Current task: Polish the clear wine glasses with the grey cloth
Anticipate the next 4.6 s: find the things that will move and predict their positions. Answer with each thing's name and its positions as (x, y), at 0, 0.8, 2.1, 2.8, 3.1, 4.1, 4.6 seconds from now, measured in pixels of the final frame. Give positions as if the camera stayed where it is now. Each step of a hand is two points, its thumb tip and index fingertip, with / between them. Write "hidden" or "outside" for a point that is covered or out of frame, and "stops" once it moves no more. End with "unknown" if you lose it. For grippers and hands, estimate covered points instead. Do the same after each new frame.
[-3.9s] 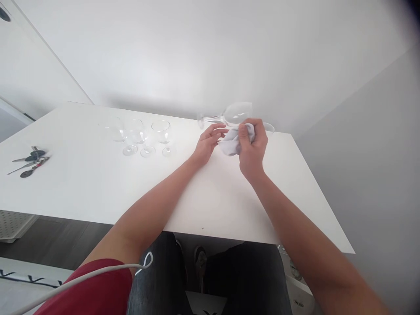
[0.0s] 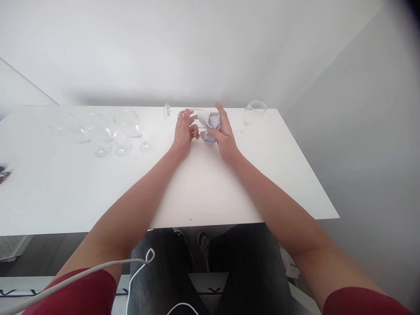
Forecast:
grey cloth: (209, 125) (208, 128) (207, 128) (207, 124) (209, 126) (240, 111) (231, 106)
clear wine glass: (196, 118) (198, 121) (199, 120) (200, 120) (200, 121) (220, 123) (219, 126)
left hand: (187, 106)/(194, 114) (190, 107)/(194, 114) (192, 108)/(194, 116) (194, 111)/(193, 118) (194, 109)/(195, 115) (215, 130)/(216, 135) (218, 130)/(213, 139)
right hand: (208, 127)/(213, 101) (209, 126)/(211, 108) (206, 128)/(208, 110) (206, 131)/(207, 111) (206, 127)/(206, 112) (233, 119)/(225, 108) (213, 123)/(210, 118)

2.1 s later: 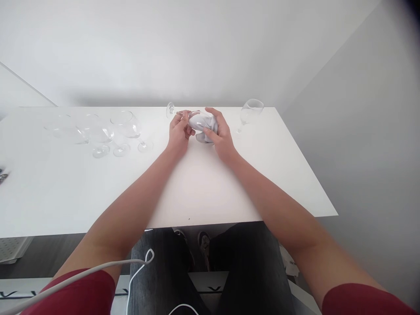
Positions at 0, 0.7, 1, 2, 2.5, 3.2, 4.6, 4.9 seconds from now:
grey cloth: (205, 127) (205, 124) (206, 126) (236, 110) (228, 105) (230, 101) (229, 104) (230, 106)
clear wine glass: (196, 120) (197, 119) (197, 120) (217, 122) (216, 126) stops
left hand: (189, 108)/(191, 115) (191, 110)/(190, 117) (191, 109)/(192, 115) (212, 130)/(213, 135) (215, 130)/(211, 139) (209, 126)/(209, 135) (214, 130)/(207, 142) (212, 133)/(210, 142)
right hand: (204, 127)/(205, 109) (204, 130)/(204, 110) (203, 127)/(203, 112) (230, 118)/(222, 108) (210, 122)/(207, 117) (232, 116)/(222, 100) (212, 120)/(207, 109) (223, 116)/(217, 106)

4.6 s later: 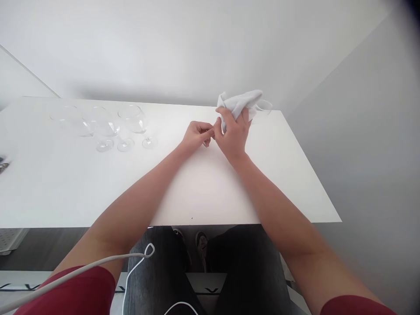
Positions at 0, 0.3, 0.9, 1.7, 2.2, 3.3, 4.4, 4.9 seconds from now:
grey cloth: (238, 104) (240, 106) (232, 116) (220, 113) (223, 98) (227, 114) (208, 126) (208, 135)
clear wine glass: (222, 125) (224, 126) (226, 127) (216, 115) (216, 116) (222, 118) (215, 112) (209, 117)
left hand: (222, 130)/(213, 141) (220, 132)/(217, 142) (218, 133)/(215, 142) (213, 121)/(210, 130) (217, 127)/(207, 138) (215, 125)/(212, 136) (208, 118)/(202, 100) (203, 111)/(210, 108)
right hand: (220, 119)/(215, 107) (232, 115)/(226, 105) (250, 106)/(235, 106) (229, 112)/(215, 108) (214, 123)/(206, 115) (241, 111)/(220, 116) (215, 120)/(211, 126) (211, 126)/(207, 130)

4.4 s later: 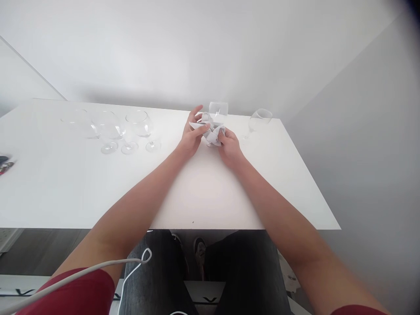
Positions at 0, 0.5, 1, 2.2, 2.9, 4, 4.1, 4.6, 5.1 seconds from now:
grey cloth: (210, 131) (210, 140) (206, 143) (205, 142) (203, 143) (223, 130) (222, 131) (225, 141) (230, 137)
clear wine glass: (217, 118) (212, 123) (206, 124) (204, 124) (203, 124) (192, 116) (190, 114) (204, 119) (211, 123)
left hand: (210, 124)/(205, 107) (206, 117)/(212, 115) (205, 117)/(211, 114) (203, 117)/(206, 111) (202, 116)/(208, 112) (183, 108)/(189, 106) (179, 109)/(184, 105) (200, 115)/(202, 105) (205, 116)/(204, 106)
right hand: (218, 126)/(213, 131) (213, 132)/(209, 135) (207, 136)/(205, 142) (205, 135)/(207, 138) (205, 134)/(205, 138) (237, 121)/(227, 127) (234, 122)/(225, 127) (235, 117)/(222, 133) (246, 117)/(229, 126)

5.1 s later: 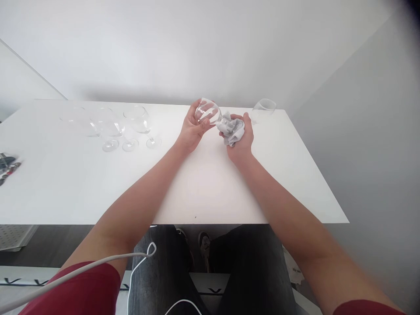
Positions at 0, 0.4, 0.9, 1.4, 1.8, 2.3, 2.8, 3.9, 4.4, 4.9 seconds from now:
grey cloth: (232, 129) (222, 130) (225, 131) (215, 147) (215, 163) (216, 168) (218, 166) (212, 144) (173, 160) (196, 131)
clear wine glass: (211, 116) (204, 112) (207, 113) (200, 113) (208, 116) (225, 115) (232, 114) stops
clear wine glass: (140, 123) (140, 123) (140, 123) (140, 123) (140, 123) (140, 123) (140, 123) (140, 123) (140, 123) (190, 102)
left hand: (204, 108)/(203, 99) (198, 104)/(199, 98) (200, 106)/(203, 98) (201, 108)/(200, 100) (205, 109)/(204, 100) (203, 107)/(203, 102) (191, 105)/(198, 111) (182, 106)/(190, 122) unknown
right hand: (248, 107)/(230, 119) (240, 108)/(225, 123) (241, 110)/(233, 125) (214, 137)/(207, 132) (210, 147)/(203, 141) (214, 151)/(215, 141) (214, 147)/(218, 140) (209, 132)/(204, 122) (149, 135)/(137, 110) (197, 105)/(196, 111)

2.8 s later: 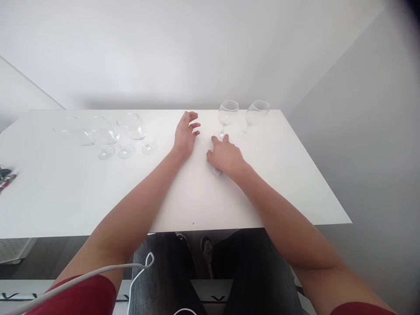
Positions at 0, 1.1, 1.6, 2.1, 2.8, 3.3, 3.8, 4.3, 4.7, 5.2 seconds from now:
grey cloth: (216, 170) (208, 148) (169, 166) (192, 136) (194, 132) (189, 135) (192, 131) (196, 127) (190, 124) (192, 126)
clear wine glass: (135, 129) (135, 129) (135, 129) (184, 107) (176, 110) (173, 108) (168, 112) (165, 116) (172, 117) (182, 117)
left hand: (186, 110)/(194, 116) (178, 112)/(185, 127) unknown
right hand: (211, 151)/(215, 143) (204, 136)/(199, 127) (144, 142)/(131, 119) (190, 111)/(190, 116) (194, 128)/(196, 115) (188, 127)/(195, 125) (204, 119)/(200, 125) (215, 118)/(208, 115) (187, 132)/(192, 111) (193, 132)/(196, 107)

